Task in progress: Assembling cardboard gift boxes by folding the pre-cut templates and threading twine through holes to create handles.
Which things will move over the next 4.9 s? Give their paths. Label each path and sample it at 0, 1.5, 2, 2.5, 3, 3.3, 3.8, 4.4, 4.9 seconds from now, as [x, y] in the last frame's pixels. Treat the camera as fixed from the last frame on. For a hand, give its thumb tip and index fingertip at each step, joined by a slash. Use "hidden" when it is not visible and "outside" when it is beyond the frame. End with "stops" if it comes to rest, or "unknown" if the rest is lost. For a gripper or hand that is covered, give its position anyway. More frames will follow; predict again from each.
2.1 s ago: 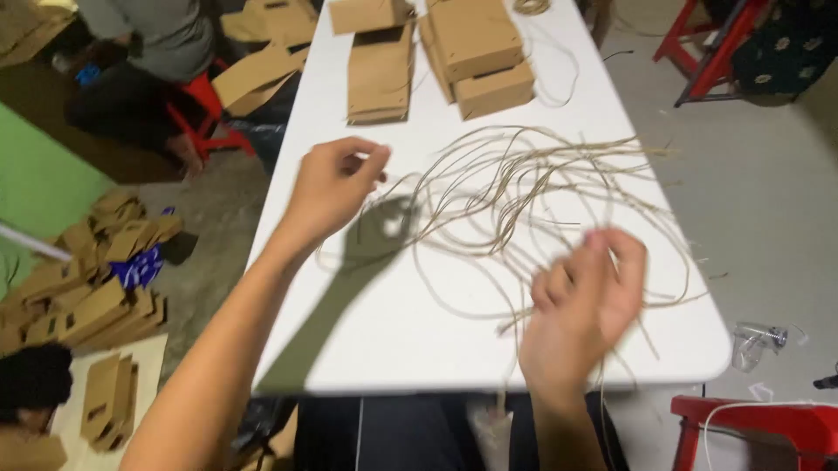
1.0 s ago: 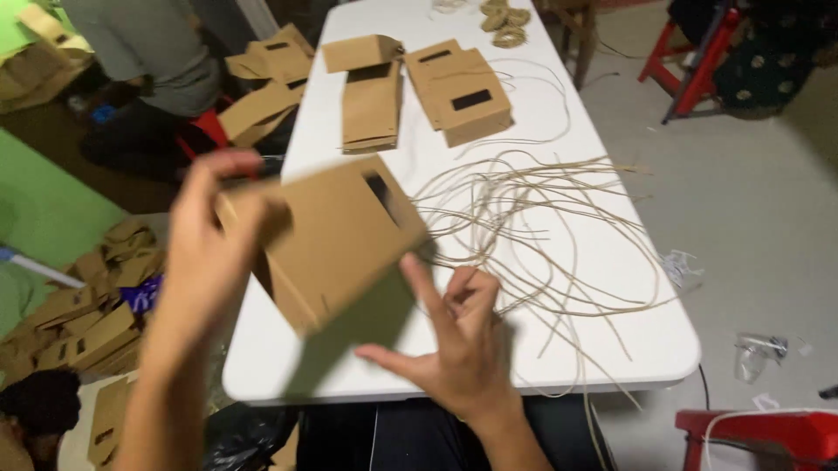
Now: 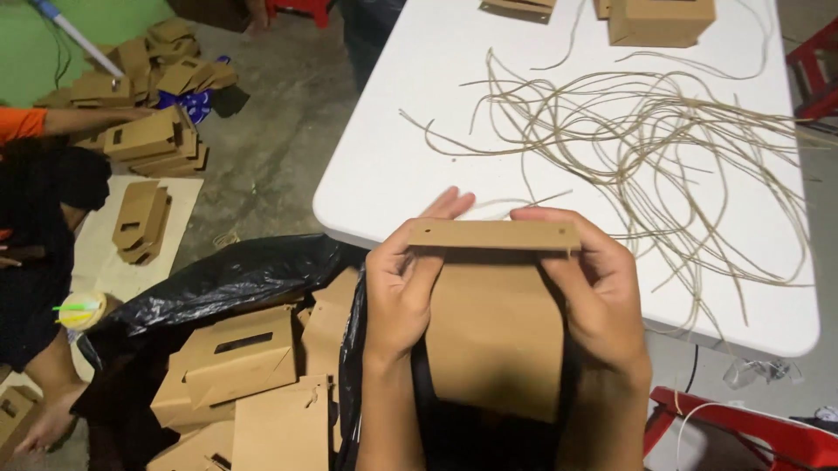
brown cardboard gift box: [494, 318] [485, 303] [497, 294] [505, 294] [500, 301] [491, 290] [496, 290] [410, 295] [426, 300]
piece of twine: [504, 201] [526, 197] [529, 203] [512, 213] [516, 213] [559, 173] [505, 268] [527, 285] [705, 239]
left hand: [450, 234]/[467, 226] [446, 234]/[468, 236] [462, 236]/[457, 257] [450, 260]/[484, 240] [409, 245]/[492, 230] [453, 238]/[467, 214] [469, 246]/[482, 213] [515, 309]/[529, 329] [557, 342]/[580, 344]
right hand: [540, 247]/[518, 221] [526, 247]/[532, 239] [572, 244]/[539, 226] [564, 230]/[542, 230] [554, 241]/[542, 235] [624, 205]/[592, 193] [543, 282]/[525, 275] [525, 294]/[504, 282] [719, 238]/[658, 247]

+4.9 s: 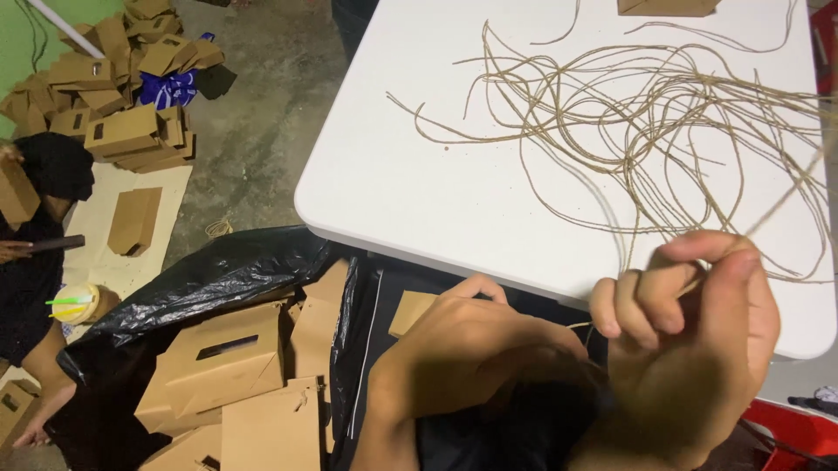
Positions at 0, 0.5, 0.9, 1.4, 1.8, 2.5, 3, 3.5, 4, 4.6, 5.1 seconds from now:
brown cardboard gift box: [412, 314] [493, 310] [484, 301] [485, 298] [486, 297] [503, 314] [501, 400] [456, 364] [438, 362] [473, 358] [481, 352]
piece of twine: [727, 251] [592, 295] [513, 320] [515, 302] [525, 290] [467, 301] [457, 342] [501, 260] [500, 258] [510, 260] [519, 258]
left hand: [556, 358]/[581, 359] [470, 262]/[452, 197] [444, 256]/[392, 199] [444, 255]/[390, 199] [449, 258]/[393, 200] [462, 267]/[503, 251] [485, 324]/[506, 347] [425, 265]/[426, 262] [436, 249]/[427, 223] [471, 248]/[479, 230] [478, 246]/[487, 230]
right hand: [744, 251]/[670, 258] [611, 317]/[574, 325] [534, 341]/[528, 374] [554, 325]/[541, 354] [561, 305]/[548, 338] [555, 322]/[538, 277] [487, 287]/[457, 293] [648, 243]/[623, 242] [530, 316]/[535, 306] [543, 276]/[530, 279] [519, 283]/[521, 279]

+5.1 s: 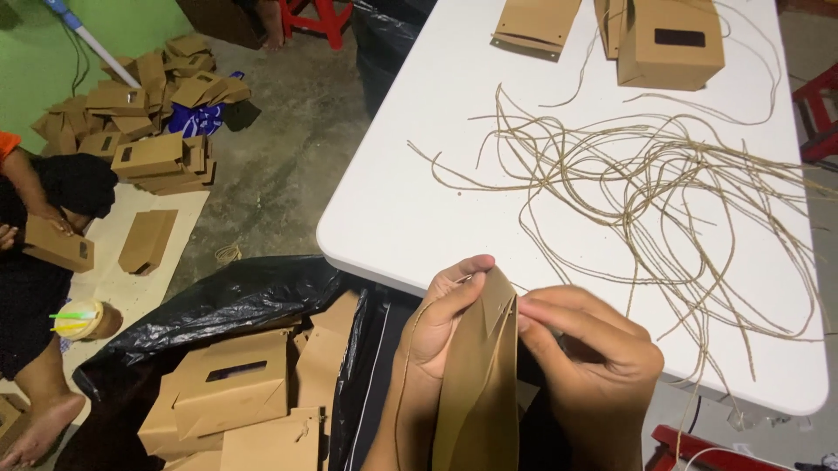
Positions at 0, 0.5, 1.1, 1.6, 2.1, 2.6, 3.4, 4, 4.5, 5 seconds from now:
brown cardboard gift box: [479, 379] [485, 370] [482, 364] [496, 362] [496, 359] [495, 360] [479, 365] [488, 370] [476, 359] [455, 361]
piece of twine: [519, 290] [412, 335] [409, 328] [406, 324] [407, 329] [410, 336] [405, 328] [411, 328] [561, 293] [577, 332]
left hand: [481, 278]/[490, 263] [481, 275]/[493, 261] [469, 266]/[483, 254] [455, 270]/[471, 262] [448, 273]/[465, 267] [445, 277]/[464, 274] [461, 273]/[473, 268] [468, 276]/[482, 271] [446, 265]/[455, 258] [414, 265]/[421, 258]
right hand: [518, 312]/[520, 308] [530, 309]/[529, 314] [522, 331]/[530, 298] [550, 311]/[550, 309] [549, 290]/[556, 274] [552, 278]/[553, 274] [530, 329]/[549, 274] [550, 322]/[559, 301] [718, 312]/[667, 308] outside

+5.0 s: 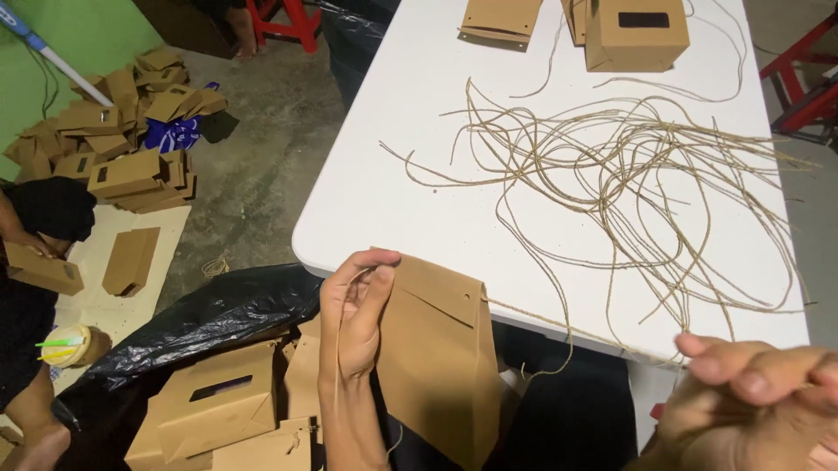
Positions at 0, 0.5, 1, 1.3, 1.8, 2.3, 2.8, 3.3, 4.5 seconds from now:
brown cardboard gift box: [437, 364] [423, 353] [405, 330] [444, 322] [441, 329] [446, 330] [471, 326] [462, 331] [465, 360]
piece of twine: [557, 324] [586, 318] [511, 260] [413, 247] [433, 253] [468, 334] [478, 348] [472, 376] [460, 393]
left hand: [390, 269]/[398, 262] [371, 268]/[380, 264] [346, 261]/[361, 252] [382, 279]/[400, 257] [398, 297]/[421, 272] [396, 294]/[412, 276] [425, 298]/[444, 283] [406, 299]/[427, 284] [396, 295]/[402, 270]
right hand: outside/[824, 362] outside [785, 334]/[778, 300] [368, 314]/[396, 290] [364, 428]/[363, 433] [666, 384]/[591, 385] [620, 312]/[604, 327] [540, 309]/[535, 327] [547, 303]/[539, 310]

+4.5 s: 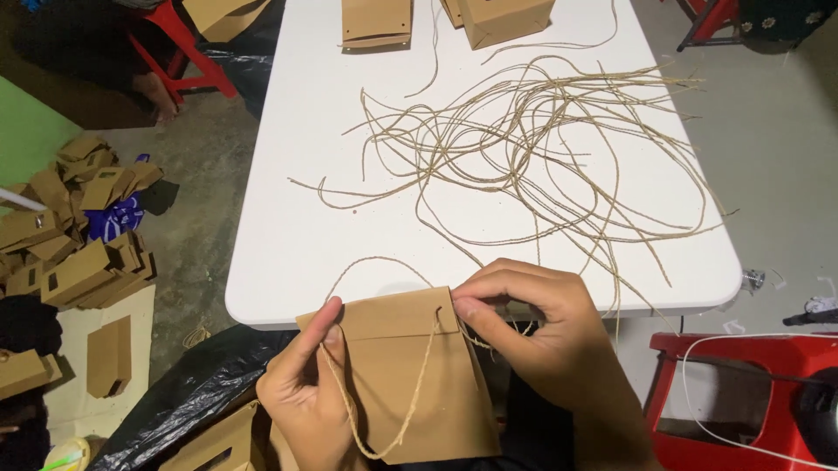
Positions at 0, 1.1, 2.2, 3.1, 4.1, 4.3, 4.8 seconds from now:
brown cardboard gift box: [409, 377] [382, 384] [423, 394] [445, 355] hidden hidden hidden
piece of twine: [409, 412] [442, 281] [493, 346] [472, 365] [427, 337] [423, 335] [414, 346]
left hand: [331, 331]/[332, 304] [298, 315]/[292, 286] [386, 333]/[356, 262] [465, 362]/[467, 345] [421, 335]/[421, 337] [415, 335]/[418, 337] [405, 344]/[411, 332]
right hand: [462, 300]/[457, 308] [675, 229]/[653, 237] [638, 351]/[592, 381] [522, 340]/[404, 301] [436, 349]/[425, 330] [431, 344]/[434, 349] [427, 352]/[424, 356]

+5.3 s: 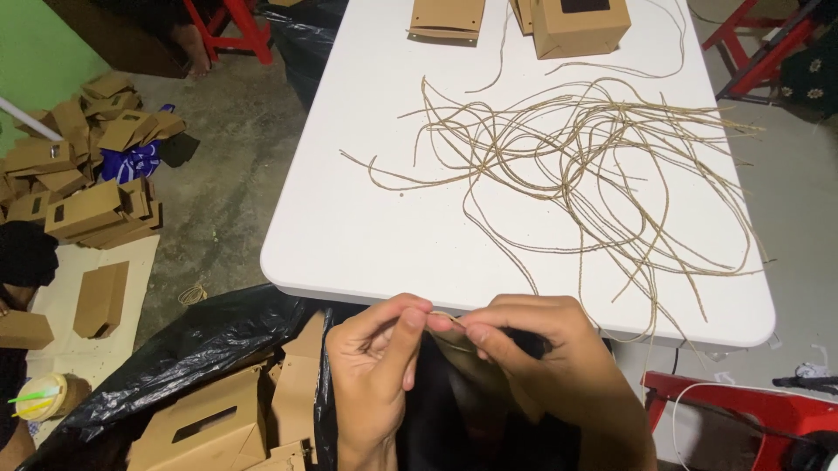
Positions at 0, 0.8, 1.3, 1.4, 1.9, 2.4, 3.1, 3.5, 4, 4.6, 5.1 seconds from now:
piece of twine: [446, 317] [486, 350] [482, 375] [475, 360] [482, 332] [472, 317] [467, 325] [485, 325] [467, 354] [479, 352] [488, 334]
left hand: [419, 308]/[437, 308] [477, 349]/[489, 353] [475, 355]/[471, 266] [456, 343]/[467, 265] [477, 328]/[442, 247] [477, 331]/[449, 255] [444, 302]/[454, 275] [480, 335]/[471, 288] [467, 360]/[476, 308] [474, 350]/[483, 306] [482, 337]/[476, 284]
right hand: [471, 331]/[451, 340] [488, 353]/[482, 349] [485, 371]/[490, 381] [481, 366]/[478, 375] [499, 329]/[496, 323] [490, 323]/[494, 334] [479, 326]/[490, 329] [488, 337]/[500, 320] [468, 355]/[474, 349] [489, 348]/[473, 340] [501, 326]/[485, 315]

